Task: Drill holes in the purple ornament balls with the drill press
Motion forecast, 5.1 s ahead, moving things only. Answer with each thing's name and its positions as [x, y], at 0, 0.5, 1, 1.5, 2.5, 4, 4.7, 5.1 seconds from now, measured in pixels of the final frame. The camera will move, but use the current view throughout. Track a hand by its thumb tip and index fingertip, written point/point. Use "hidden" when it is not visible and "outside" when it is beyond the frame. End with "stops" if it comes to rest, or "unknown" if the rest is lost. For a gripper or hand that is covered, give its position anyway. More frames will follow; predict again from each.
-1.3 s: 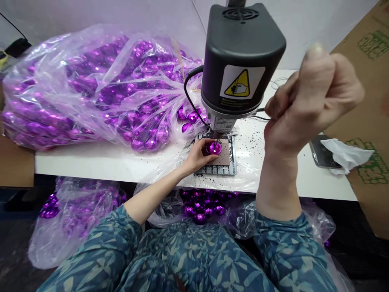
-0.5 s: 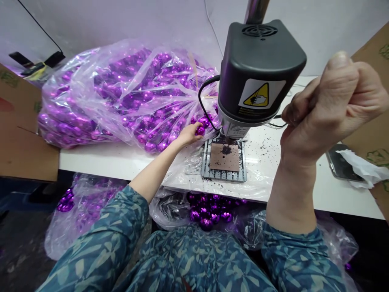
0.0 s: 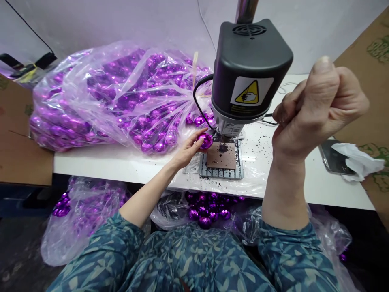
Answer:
purple ornament ball: [206, 142] [219, 151] [223, 151] [225, 153] [223, 152] hidden hidden hidden
purple ornament ball: [199, 121] [199, 121] [199, 121] [199, 121] [199, 121] [197, 125] [215, 151] [221, 151]
left hand: [203, 138]/[208, 129] [219, 158]/[216, 143] [224, 158]/[222, 145] [226, 160]/[221, 146] [227, 159]/[221, 146] [200, 131]/[196, 121] [216, 156]/[215, 145] [222, 158]/[219, 144]
right hand: [328, 60]/[298, 109] [325, 67]/[300, 113] [325, 68]/[301, 116] [321, 70]/[301, 121] [318, 39]/[303, 100] [329, 34]/[303, 98] [367, 49]/[305, 97] [367, 56]/[306, 98]

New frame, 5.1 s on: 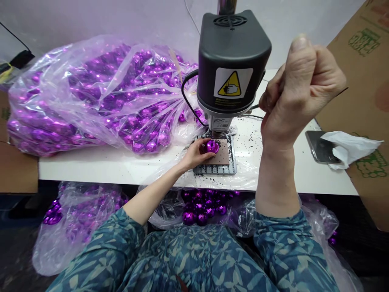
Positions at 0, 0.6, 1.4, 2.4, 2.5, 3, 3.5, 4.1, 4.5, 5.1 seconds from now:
drill press feed lever: [256, 106] [253, 113] [252, 121] [256, 104] [256, 104] [255, 105] [255, 107] [254, 108] [251, 115] [251, 121]
purple ornament ball: hidden hidden hidden [196, 113] [198, 114] [186, 127] [206, 141] [215, 147] stops
left hand: [216, 154]/[212, 140] [219, 155]/[215, 141] [219, 156]/[216, 142] [196, 125]/[204, 119] [200, 127]/[208, 119] [195, 129]/[187, 122] [209, 145]/[203, 138] [218, 155]/[215, 142] stops
right hand: [335, 39]/[288, 87] [299, 80]/[280, 124] [269, 137]/[270, 150] [302, 36]/[284, 90] [304, 35]/[285, 89] [306, 37]/[279, 92] [307, 39]/[285, 90] [302, 47]/[283, 94] [292, 99]/[281, 135] [268, 137]/[273, 149]

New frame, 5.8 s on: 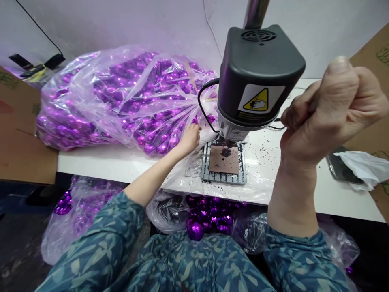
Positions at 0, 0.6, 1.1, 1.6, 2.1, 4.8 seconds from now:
purple ornament ball: [195, 122] [202, 133] [218, 156] [226, 158] [229, 157] hidden
left hand: [196, 135]/[202, 133] [201, 130]/[201, 125] [218, 162]/[215, 147] [224, 164]/[223, 149] [228, 164]/[225, 150] [205, 135]/[202, 122]
right hand: [342, 59]/[307, 111] [347, 61]/[306, 113] [345, 68]/[307, 113] [357, 75]/[313, 117] [349, 77]/[316, 117] [342, 49]/[309, 103]

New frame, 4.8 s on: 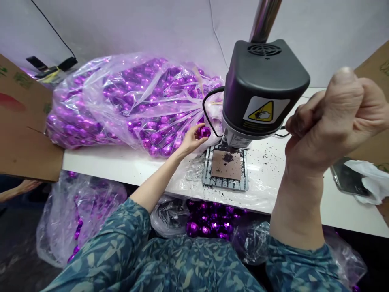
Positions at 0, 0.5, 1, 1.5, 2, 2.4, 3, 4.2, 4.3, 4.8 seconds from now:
drill press feed lever: [283, 127] [281, 132] [283, 134] [283, 135] [280, 137] [276, 141] [273, 144] [283, 133] [282, 132] [283, 137]
purple ornament ball: [204, 132] [211, 156] [220, 156] [226, 161] [226, 162] [227, 162] [226, 162] hidden hidden hidden
purple ornament ball: hidden hidden hidden hidden hidden hidden hidden [203, 125] [202, 133] [215, 155]
left hand: [208, 140]/[205, 127] [218, 160]/[209, 149] [220, 157]/[217, 150] [229, 168]/[225, 154] [230, 170]/[225, 155] [230, 170]/[225, 155] [229, 169]/[225, 156] [208, 127]/[206, 122] [205, 129]/[204, 126] [215, 155]/[213, 149]
right hand: [345, 67]/[313, 116] [376, 65]/[316, 116] [380, 88]/[316, 118] [359, 85]/[316, 121] [345, 101]/[311, 143] [315, 148]/[303, 167] [293, 163]/[288, 176] [353, 82]/[314, 129] [353, 82]/[314, 128] [376, 92]/[315, 128]

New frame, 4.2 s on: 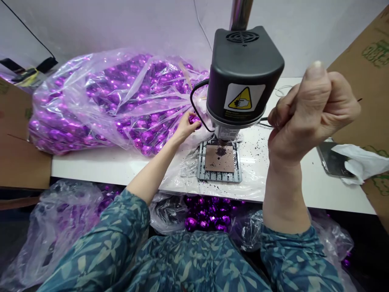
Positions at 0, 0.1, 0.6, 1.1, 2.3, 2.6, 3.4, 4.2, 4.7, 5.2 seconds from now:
drill press feed lever: [265, 119] [264, 119] [264, 123] [265, 124] [260, 130] [260, 131] [262, 121] [264, 119] [263, 122] [263, 124]
purple ornament ball: [194, 120] [194, 128] [208, 150] [218, 153] [220, 155] [220, 155] [201, 206] hidden hidden hidden
purple ornament ball: [192, 124] [192, 124] [192, 124] [192, 124] [192, 124] [192, 124] [192, 124] [193, 127] [203, 150] [205, 153]
left hand: [199, 122]/[197, 117] [196, 124]/[195, 122] [207, 149]/[205, 143] [220, 159]/[215, 147] [222, 163]/[219, 149] [222, 163]/[219, 149] [207, 214]/[208, 196] [192, 124]/[193, 121] [199, 146]/[204, 142] [203, 148]/[206, 147]
right hand: [322, 62]/[294, 113] [322, 62]/[293, 112] [339, 68]/[294, 112] [347, 78]/[298, 116] [284, 143]/[284, 156] [279, 147]/[280, 162] [314, 66]/[289, 109] [320, 68]/[289, 119] [317, 76]/[291, 120] [318, 80]/[292, 121]

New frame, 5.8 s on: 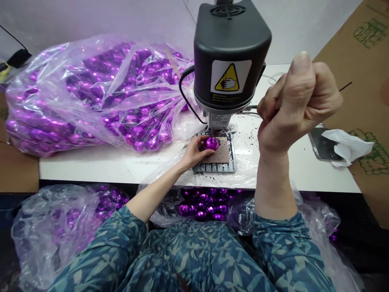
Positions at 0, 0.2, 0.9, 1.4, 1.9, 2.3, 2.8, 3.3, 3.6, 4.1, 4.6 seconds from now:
drill press feed lever: [253, 107] [253, 107] [250, 113] [250, 116] [251, 110] [252, 105] [253, 102] [254, 103] [251, 106] stops
purple ornament ball: [211, 144] [214, 147] [213, 146] [213, 146] [214, 147] [191, 189] hidden hidden hidden hidden hidden
purple ornament ball: hidden hidden hidden hidden hidden hidden hidden [187, 121] [192, 135] [208, 142] [215, 146]
left hand: [215, 151]/[209, 138] [216, 154]/[212, 140] [218, 155]/[214, 140] [218, 155]/[214, 141] [218, 154]/[212, 140] [205, 194]/[200, 179] unknown
right hand: [312, 46]/[288, 105] [322, 46]/[286, 105] [285, 104]/[282, 136] [272, 127]/[274, 146] [289, 80]/[278, 121] [302, 50]/[279, 104] [304, 52]/[280, 110] [304, 62]/[279, 113] [302, 61]/[281, 114] [303, 64]/[282, 113] [302, 67]/[286, 115]

